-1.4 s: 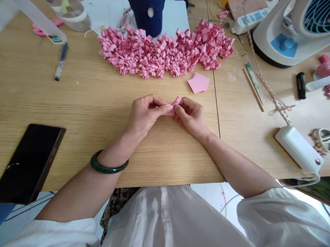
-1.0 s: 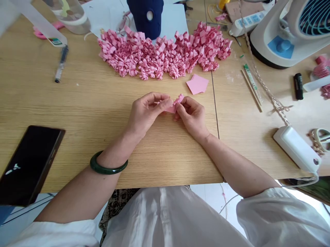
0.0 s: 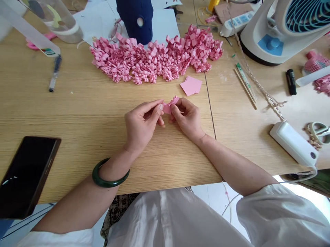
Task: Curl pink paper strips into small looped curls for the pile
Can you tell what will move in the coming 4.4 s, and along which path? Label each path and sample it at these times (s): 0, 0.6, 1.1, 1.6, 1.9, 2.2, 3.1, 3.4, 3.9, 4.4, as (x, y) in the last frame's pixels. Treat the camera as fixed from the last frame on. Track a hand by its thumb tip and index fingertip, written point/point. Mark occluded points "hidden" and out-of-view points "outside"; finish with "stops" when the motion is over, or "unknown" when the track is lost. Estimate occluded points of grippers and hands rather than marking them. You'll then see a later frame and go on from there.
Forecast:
pink fringed paper piece: (169, 107) (168, 109) (168, 109) (167, 110) (167, 109) (166, 108) (164, 112) (165, 113) (165, 110) (169, 108)
left hand: (164, 105)/(166, 102) (164, 106)/(166, 108) (163, 108)/(163, 111) (163, 109)/(162, 114) (162, 110)/(161, 114) (165, 111)/(161, 112) (173, 113)/(162, 110) (172, 112)/(164, 105) (177, 118)/(168, 105) (169, 109)/(168, 106)
right hand: (167, 100)/(172, 109) (164, 102)/(169, 110) (165, 104)/(169, 110) (163, 103)/(168, 111) (164, 105)/(167, 111) (166, 108)/(165, 111) (166, 112)/(165, 114) (164, 111)/(165, 118) (165, 102)/(164, 112) (169, 100)/(166, 108)

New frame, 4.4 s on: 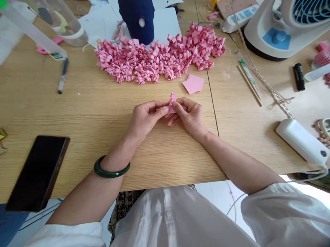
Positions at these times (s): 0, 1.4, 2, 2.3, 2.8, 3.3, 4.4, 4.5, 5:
pink fringed paper piece: (172, 106) (171, 107) (171, 108) (166, 105) (170, 108) (180, 103) stops
left hand: (172, 107)/(171, 105) (171, 103)/(165, 106) (169, 104)/(165, 105) (165, 102)/(163, 102) (167, 102)/(165, 106) (167, 101)/(167, 106) (168, 103)/(168, 108) (168, 102)/(167, 108) (162, 95)/(165, 103)
right hand: (172, 99)/(169, 107) (174, 94)/(174, 105) (160, 106)/(167, 107) (162, 100)/(170, 105) (159, 104)/(167, 107) (162, 101)/(170, 106) (164, 103)/(170, 107) (165, 102)/(170, 107) (166, 100)/(171, 106)

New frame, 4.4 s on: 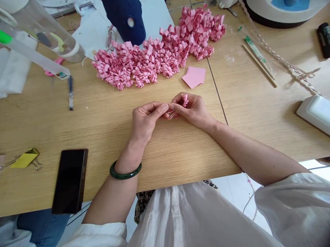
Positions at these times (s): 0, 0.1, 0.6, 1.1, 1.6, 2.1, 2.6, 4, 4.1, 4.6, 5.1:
pink fringed paper piece: (182, 103) (182, 103) (182, 103) (182, 104) (181, 106) (179, 104) (186, 112) (171, 105) (171, 105) (168, 108) (169, 115)
left hand: (170, 104)/(170, 109) (169, 102)/(170, 108) (162, 97)/(167, 103) (167, 103)/(170, 105) (171, 105)/(164, 110) (177, 111)/(168, 92) (188, 120)/(176, 105) (171, 102)/(172, 108) (172, 103)/(172, 110) (177, 108)/(171, 99) (172, 105)/(170, 106)
right hand: (165, 105)/(173, 107) (166, 104)/(172, 107) (166, 102)/(173, 106) (165, 104)/(172, 107) (164, 108)/(169, 109) (171, 97)/(174, 101) (179, 85)/(176, 94) (174, 94)/(171, 102) (171, 97)/(171, 104) (163, 112)/(167, 113) (164, 109)/(168, 115)

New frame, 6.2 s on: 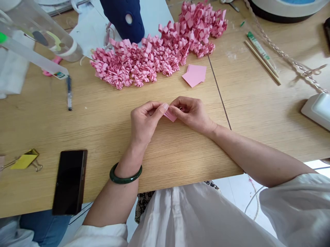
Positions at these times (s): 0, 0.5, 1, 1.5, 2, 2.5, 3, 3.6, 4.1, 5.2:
pink fringed paper piece: (170, 115) (173, 114) (171, 113) (172, 113) (173, 115) (174, 111) (172, 111) (173, 114) (171, 103) (182, 101)
left hand: (168, 104)/(167, 108) (166, 105)/(166, 109) (168, 102)/(166, 109) (167, 106)/(168, 107) (166, 106)/(167, 109) (167, 109)/(176, 102) (165, 101)/(167, 102) (163, 106)/(166, 107) (162, 100)/(160, 103) (172, 103)/(168, 105)
right hand: (164, 106)/(170, 112) (165, 105)/(170, 107) (162, 106)/(171, 110) (163, 105)/(171, 109) (167, 108)/(167, 111) (169, 102)/(170, 105) (168, 104)/(171, 108) (164, 109)/(168, 110) (172, 92)/(169, 91) (164, 103)/(172, 106)

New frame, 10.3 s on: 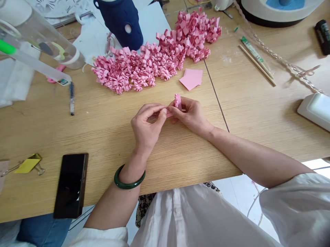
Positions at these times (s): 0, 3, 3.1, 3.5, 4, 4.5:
navy bottle with white lid: (122, 22) (122, 22) (124, 21) (122, 26) outside (153, 85)
left hand: (165, 109)/(168, 109) (108, 3)/outside outside (128, 0)/outside outside unknown
right hand: (164, 106)/(169, 110) (171, 120)/(164, 117) (171, 118)/(165, 116) (172, 113)/(166, 111) (174, 112)/(167, 108) (164, 168)/(161, 49)

